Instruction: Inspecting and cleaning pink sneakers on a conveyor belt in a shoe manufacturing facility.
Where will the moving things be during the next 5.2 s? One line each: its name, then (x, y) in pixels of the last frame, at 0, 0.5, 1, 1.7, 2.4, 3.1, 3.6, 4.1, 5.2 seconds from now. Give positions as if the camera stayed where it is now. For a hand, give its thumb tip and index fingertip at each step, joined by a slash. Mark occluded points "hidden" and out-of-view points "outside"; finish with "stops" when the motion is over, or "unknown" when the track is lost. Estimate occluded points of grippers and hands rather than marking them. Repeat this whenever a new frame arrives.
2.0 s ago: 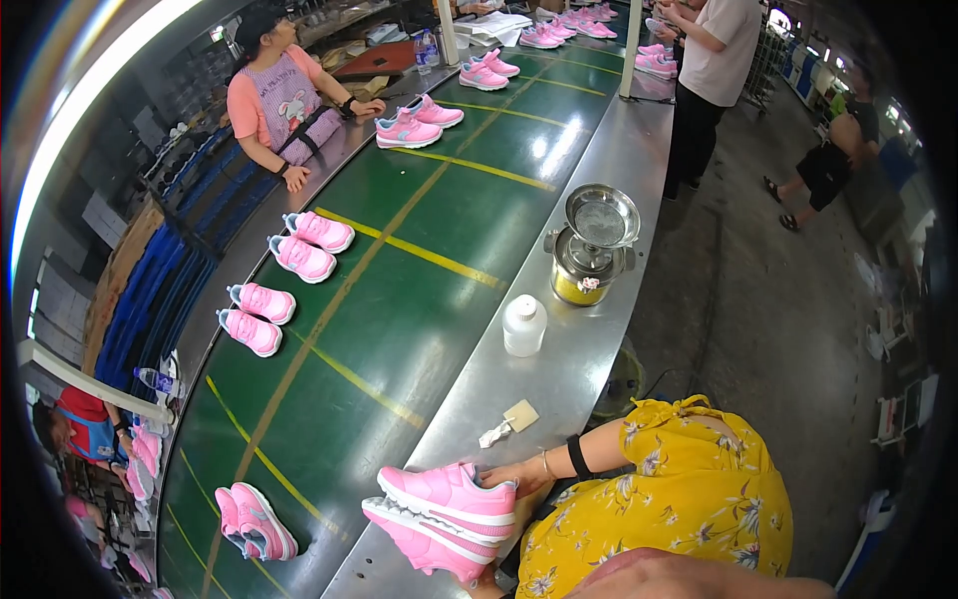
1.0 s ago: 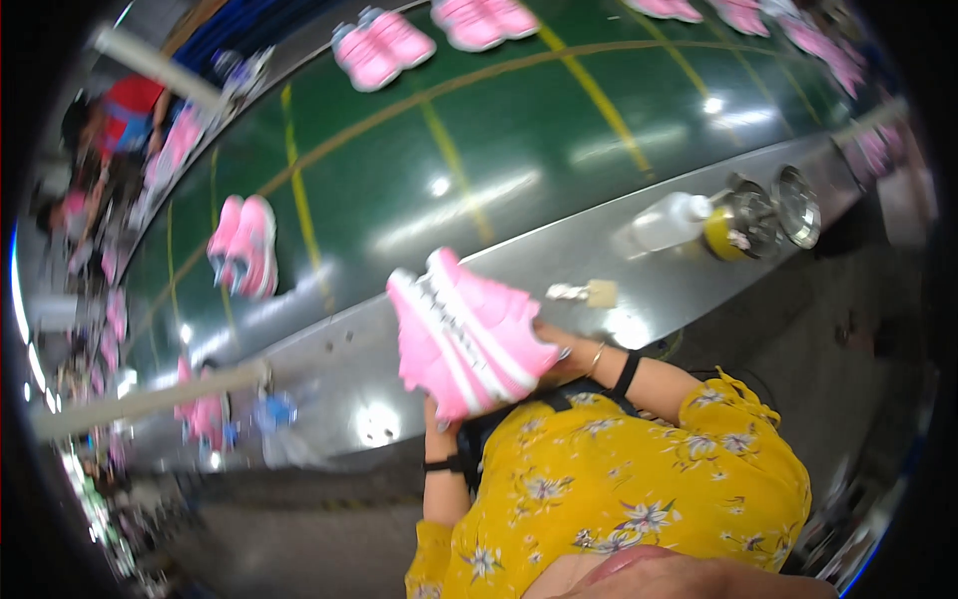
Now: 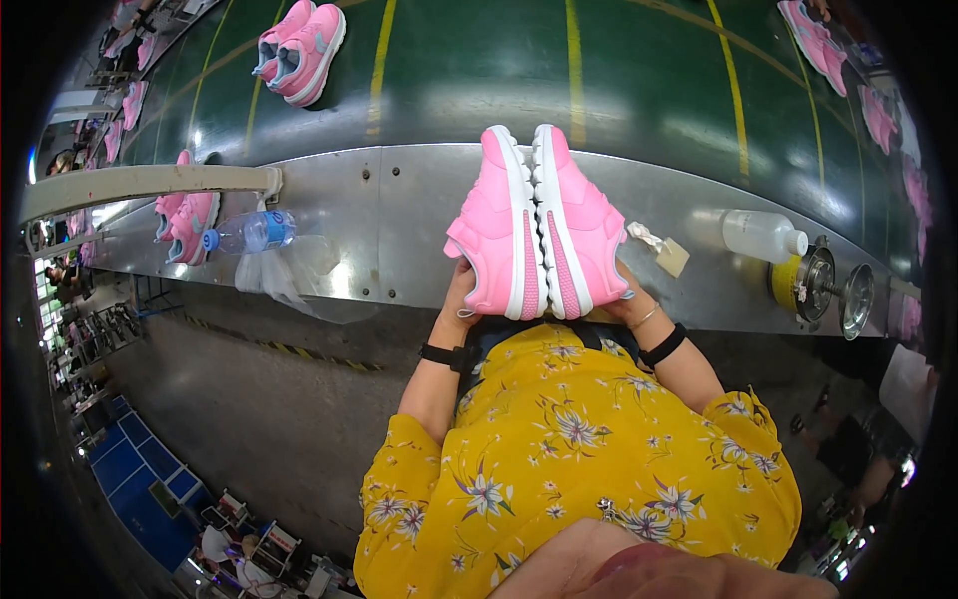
pink sneaker: (495, 228) (496, 229) (484, 230) (476, 217) (483, 231) stops
pink sneaker: (578, 228) (590, 226) (599, 220) (585, 206) (566, 213) (566, 213) (567, 211) stops
small white cloth: (644, 235) (644, 235) (644, 235) (644, 235) (644, 235) (644, 235) (644, 235) (638, 230) (591, 241)
left hand: (492, 260)/(495, 236) (483, 277)/(495, 250) (472, 274)/(464, 233) (471, 281)/(435, 240) (437, 243)/(441, 230) (439, 244)/(448, 235) (446, 234)/(450, 223) (562, 299)/(558, 278) (596, 295)/(564, 302)
right hand: (587, 250)/(568, 236) (599, 254)/(575, 241) (628, 254)/(614, 219) (608, 272)/(622, 223) (593, 227)/(601, 193) (601, 217)/(599, 190) (600, 216)/(598, 189) (650, 238)/(653, 217) (617, 255)/(611, 242)

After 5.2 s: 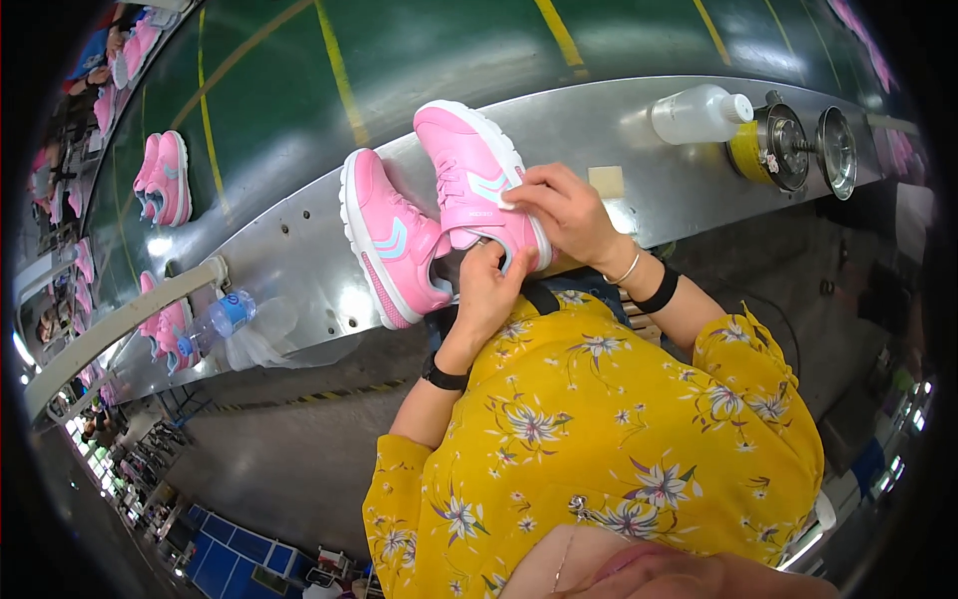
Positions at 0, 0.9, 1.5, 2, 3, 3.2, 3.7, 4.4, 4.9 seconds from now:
small white cloth: (506, 199) (501, 200) (506, 177) (508, 183) (480, 126) (492, 140) (500, 150) (557, 176) (756, 111)
left hand: (532, 252)/(503, 271) (533, 253)/(504, 272) (535, 253)/(507, 272) (532, 252)/(504, 271) (534, 252)/(502, 272) (531, 253)/(500, 274) (534, 250)/(503, 270) (524, 252)/(492, 277) (519, 255)/(483, 279)
right hand: (534, 203)/(518, 195) (534, 201)/(517, 190) (530, 186)/(511, 176) (533, 187)/(515, 176) (492, 138)/(492, 132) (500, 152)/(499, 145) (507, 155)/(502, 148) (571, 185)/(565, 173) (754, 120)/(761, 103)

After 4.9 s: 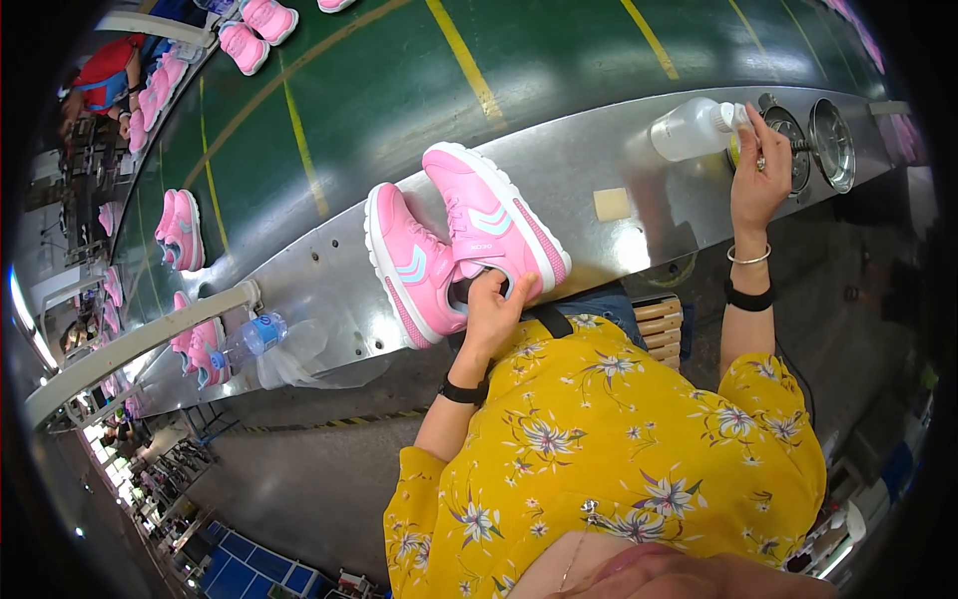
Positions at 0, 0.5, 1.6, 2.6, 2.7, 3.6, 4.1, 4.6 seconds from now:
pink sneaker: (493, 222) (490, 217) (470, 244) (424, 328) (424, 328) (424, 328) (492, 233) (511, 234)
small white cloth: (741, 115) (722, 97) hidden hidden hidden (719, 106) (692, 112) (706, 116)
white plastic bottle: (695, 130) (690, 127) hidden (581, 158) (594, 175) (655, 130) (669, 133) (684, 131)
left hand: (531, 277)/(498, 300) (533, 273)/(508, 294) (541, 259)/(523, 266) (582, 235)/(526, 169) (620, 238)/(571, 149) (500, 256)/(495, 261) (494, 278)/(487, 295) (508, 286)/(495, 293)
right hand: (742, 125)/(747, 107) (729, 110)/(731, 93) unknown

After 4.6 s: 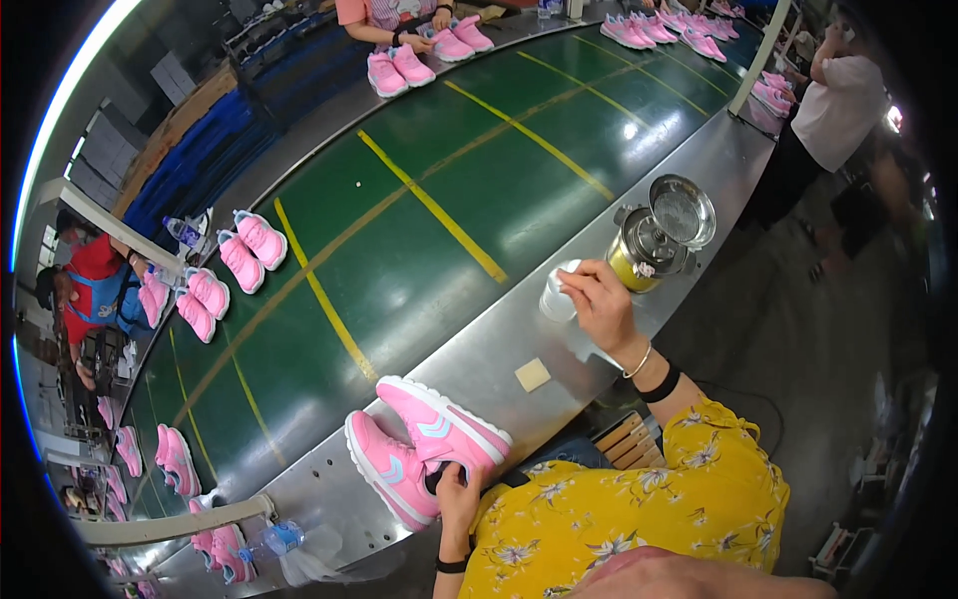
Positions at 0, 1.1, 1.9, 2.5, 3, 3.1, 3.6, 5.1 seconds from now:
pink sneaker: (445, 427) (414, 415) (416, 413) (420, 415) (424, 415) (425, 412) (430, 408) (433, 408)
small white cloth: (564, 273) (416, 378) (397, 366) (386, 373) (383, 374) (401, 366) (431, 368) (444, 385)
left hand: (477, 465)/(469, 473) (501, 449)/(489, 469) stops
right hand: (566, 288)/(563, 276) (434, 387)/(425, 382) (414, 373)/(408, 369) (397, 368)/(393, 364) (388, 368)/(387, 367) (410, 364)/(406, 361) (447, 371)/(437, 363) (450, 386)/(443, 383)

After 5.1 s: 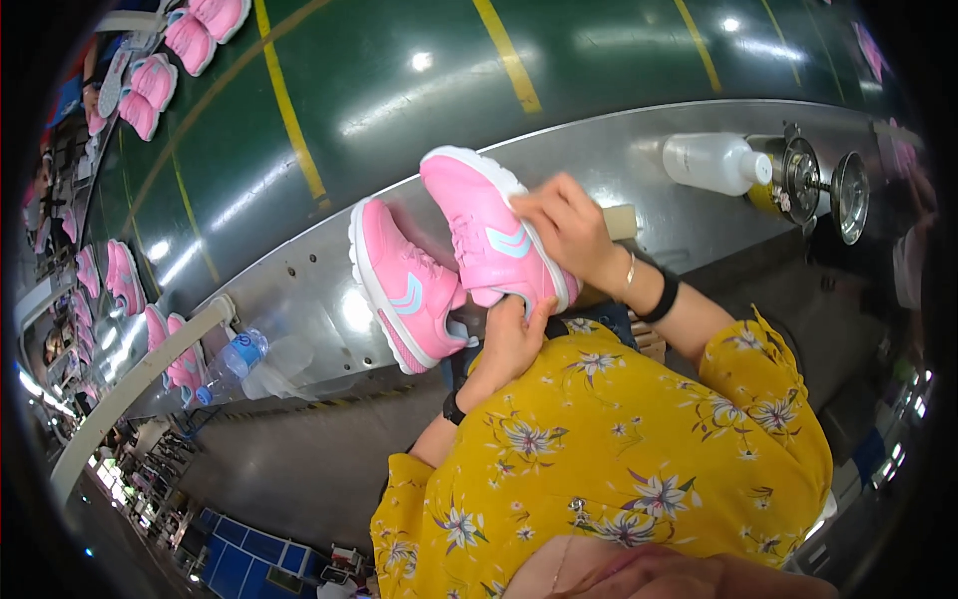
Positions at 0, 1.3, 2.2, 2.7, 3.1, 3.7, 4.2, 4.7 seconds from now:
pink sneaker: (403, 288) (403, 288) (403, 288) (403, 288) (395, 268) (430, 286) stops
pink sneaker: (494, 234) (499, 228) (490, 236) (494, 248) (473, 231) (519, 235) stops
small white cloth: (513, 201) (495, 173) (608, 195) (646, 191) stops
left hand: (555, 300)/(525, 323) (556, 288)/(527, 302) (531, 298)/(511, 308) (458, 327)/(447, 316) (441, 315)/(397, 288) (434, 326)/(444, 307) (449, 328)/(444, 299) (424, 330)/(437, 294)
right hand: (520, 205)/(513, 198) (508, 183)/(502, 176) (615, 198)/(610, 188) (646, 198)/(648, 182) (495, 311)/(487, 246) (541, 268)/(515, 246) (530, 269)/(506, 242) (538, 252)/(503, 244)

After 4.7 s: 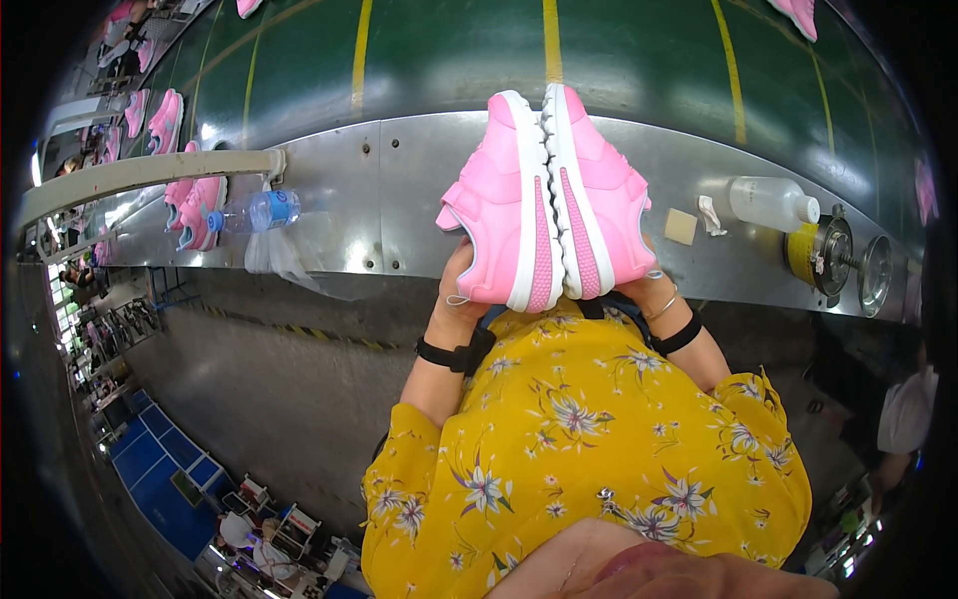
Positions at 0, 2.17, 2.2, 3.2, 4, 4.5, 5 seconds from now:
pink sneaker: (504, 207) (510, 178) (505, 177) (527, 191) (501, 196) (502, 192) (522, 190)
pink sneaker: (597, 198) (591, 168) (589, 168) (596, 154) stops
small white cloth: (711, 216) (711, 216) (711, 216) (700, 202) (558, 183) (557, 161) (564, 230)
left hand: (480, 241)/(503, 217) (490, 262)/(494, 245) (489, 260)/(494, 246) (528, 221)/(518, 203) (542, 233)/(535, 214) (541, 227)/(534, 208) (527, 217)/(520, 200)
right hand: (609, 217)/(578, 202) (571, 201)/(580, 160) (570, 201)/(580, 161) (699, 218)/(705, 203) (577, 199)/(565, 185) (572, 186)/(563, 172) (578, 244)/(570, 233)

